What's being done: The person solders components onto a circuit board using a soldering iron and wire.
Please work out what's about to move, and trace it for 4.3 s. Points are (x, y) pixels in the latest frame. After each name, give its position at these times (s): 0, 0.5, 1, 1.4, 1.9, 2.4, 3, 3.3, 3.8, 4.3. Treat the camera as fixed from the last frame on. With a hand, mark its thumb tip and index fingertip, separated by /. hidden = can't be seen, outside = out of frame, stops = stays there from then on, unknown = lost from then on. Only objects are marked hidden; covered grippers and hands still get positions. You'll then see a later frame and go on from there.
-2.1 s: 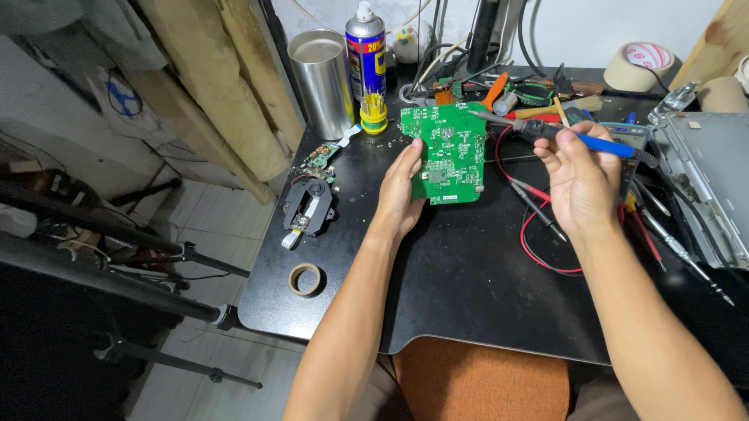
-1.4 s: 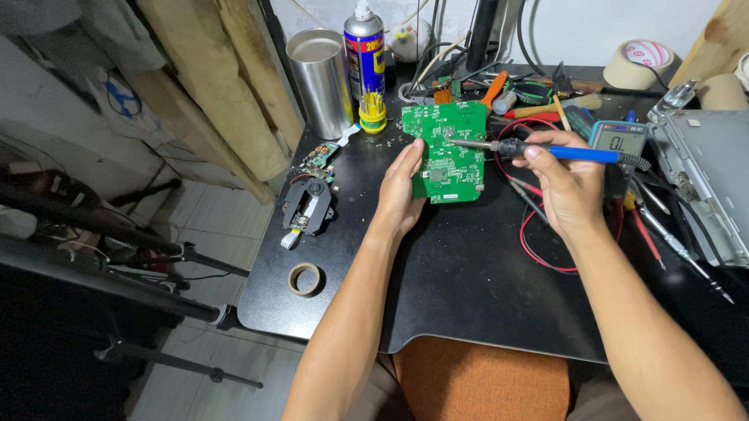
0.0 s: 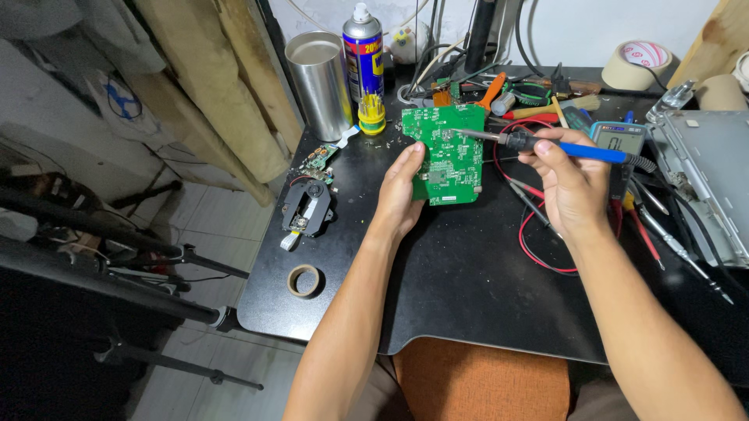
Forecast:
green circuit board: (449, 153) (454, 160) (464, 170) (465, 173) (468, 174) (470, 173) (470, 195) (476, 215) stops
blue-handled soldering iron: (548, 145) (554, 141) (569, 138) (570, 136) (572, 138) (574, 138) (568, 145) (568, 147) (573, 144) (569, 150)
left hand: (418, 146)/(436, 143) (423, 150)/(445, 150) (437, 160)/(450, 155) (437, 162)/(450, 156) (438, 161)/(450, 155) (441, 163)/(453, 155) (447, 179)/(443, 173) (458, 198)/(451, 193) (418, 178)/(415, 154) (411, 163)/(399, 139)
right hand: (541, 146)/(543, 136) (552, 142)/(553, 132) (567, 135)/(563, 130) (573, 132)/(568, 128) (576, 132)/(569, 130) (581, 129)/(577, 132) (571, 130)/(563, 139) (575, 129)/(565, 139) (575, 130)/(567, 135) (569, 138)/(565, 141)

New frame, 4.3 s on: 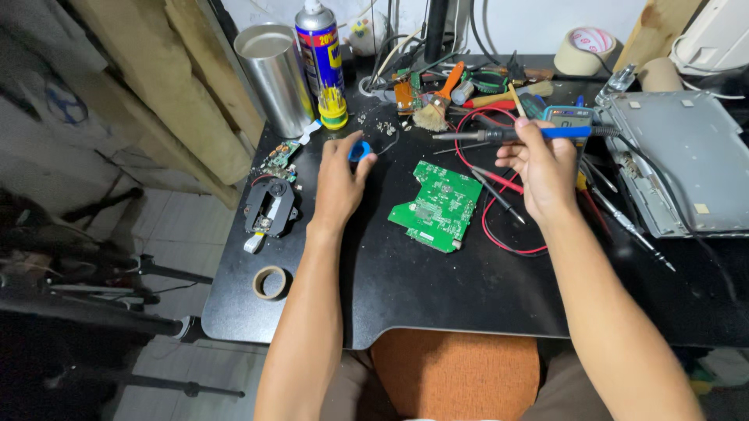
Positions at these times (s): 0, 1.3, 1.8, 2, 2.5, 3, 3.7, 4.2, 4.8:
blue-handled soldering iron: (524, 134) (545, 138) (486, 156) (485, 156) (507, 142) (548, 123) (521, 157) (518, 167) (517, 167)
blue spool of solder wire: (360, 152) (411, 157) (421, 169) (418, 178) (392, 167) (375, 164) (352, 168) (355, 172) (355, 174)
left hand: (374, 156)/(359, 133) (416, 164)/(420, 136) (437, 171)/(436, 163) (441, 180)/(441, 184) (415, 166)/(414, 168) (392, 157)/(395, 152) (375, 169)/(370, 166) (374, 180)/(371, 176) (374, 183)/(370, 178)
right hand: (523, 123)/(520, 126) (530, 137)/(530, 120) (463, 167)/(470, 155) (465, 165)/(473, 151) (486, 153)/(492, 139) (533, 130)/(538, 108) (519, 150)/(516, 153) (518, 158)/(513, 159) (517, 159)/(512, 160)

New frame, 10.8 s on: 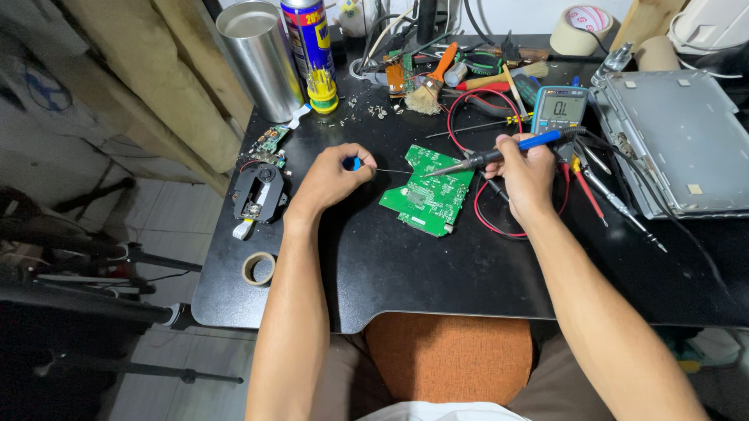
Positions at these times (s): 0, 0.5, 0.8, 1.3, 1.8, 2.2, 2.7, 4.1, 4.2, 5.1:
blue-handled soldering iron: (506, 151) (507, 151) (508, 152) (508, 153) (508, 152) (509, 152) (508, 153) (503, 124) (496, 121) (449, 97)
blue spool of solder wire: (353, 164) (350, 161) (351, 161) (350, 160) (351, 160) (351, 161) (351, 161) (351, 162) (363, 166) (414, 163)
left hand: (370, 173)/(368, 168) (370, 167)/(367, 166) (370, 166)/(367, 167) (370, 167)/(366, 166) (370, 167)/(367, 167) (369, 168)/(366, 166) (371, 167)/(367, 165) (366, 162)/(366, 161) (377, 163)/(379, 160) (436, 157)/(434, 152)
right hand: (502, 136)/(500, 145) (502, 138)/(502, 146) (502, 140)/(505, 146) (505, 141)/(504, 145) (504, 141)/(505, 145) (507, 141)/(504, 145) (505, 141)/(504, 145) (503, 121)/(500, 109) (494, 123)/(489, 109) (445, 93)/(432, 80)

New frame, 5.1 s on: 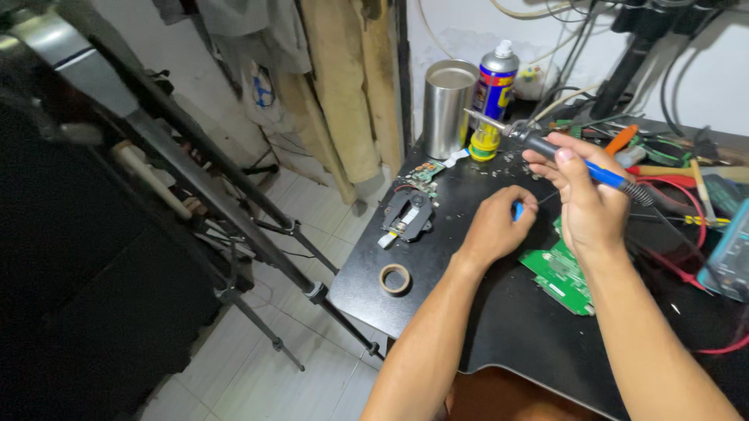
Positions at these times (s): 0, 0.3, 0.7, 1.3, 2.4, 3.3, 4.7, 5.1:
green circuit board: (562, 274) (562, 274) (562, 274) (589, 240) (555, 178) (545, 183) (537, 217) (520, 238)
blue-handled soldering iron: (566, 158) (587, 151) (621, 164) (654, 175) (672, 173) (661, 175) (674, 172) (661, 180)
blue spool of solder wire: (517, 210) (463, 198) (453, 196) (440, 193) stops
left hand: (532, 208)/(530, 203) (470, 198)/(470, 194) (445, 190)/(443, 183) (559, 263)/(506, 216) (459, 157)/(531, 162) (469, 163)/(529, 165) (500, 206)/(495, 189) (492, 207)/(482, 186)
right hand: (565, 154)/(552, 140) (590, 143)/(576, 131) (640, 164)/(623, 148) (651, 177)/(651, 157) (661, 175)/(674, 153) (651, 178)/(663, 155) (670, 174)/(675, 155) (687, 172)/(668, 170)

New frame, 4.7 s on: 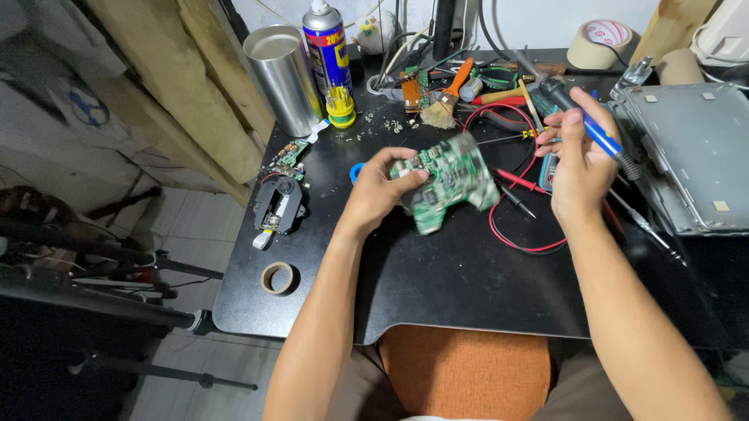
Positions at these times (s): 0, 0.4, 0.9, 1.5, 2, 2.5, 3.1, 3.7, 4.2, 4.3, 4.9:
green circuit board: (447, 181) (439, 206) (440, 197) (435, 187) (441, 204) (457, 226) stops
blue-handled soldering iron: (575, 111) (567, 121) (549, 134) (551, 135) (563, 133) (538, 134) (532, 130) (529, 130) (521, 132) stops
blue spool of solder wire: (357, 173) (357, 173) (357, 173) (357, 173) (357, 173) (374, 174) (395, 174) (403, 189) stops
left hand: (423, 174)/(417, 158) (417, 177)/(405, 157) (418, 169)/(402, 163) (415, 184)/(403, 165) (432, 211)/(424, 176) (393, 172)/(385, 147) (401, 184)/(410, 174) (416, 204)/(421, 196) (418, 197)/(427, 193) stops
right hand: (570, 114)/(574, 94) (587, 109)/(571, 110) (561, 122)/(580, 118) (564, 120)/(584, 112) (582, 113)/(590, 95) (545, 120)/(550, 95) (542, 118)/(576, 89) (531, 122)/(567, 90) (525, 122)/(560, 87) (523, 122)/(557, 84) (525, 121)/(553, 87)

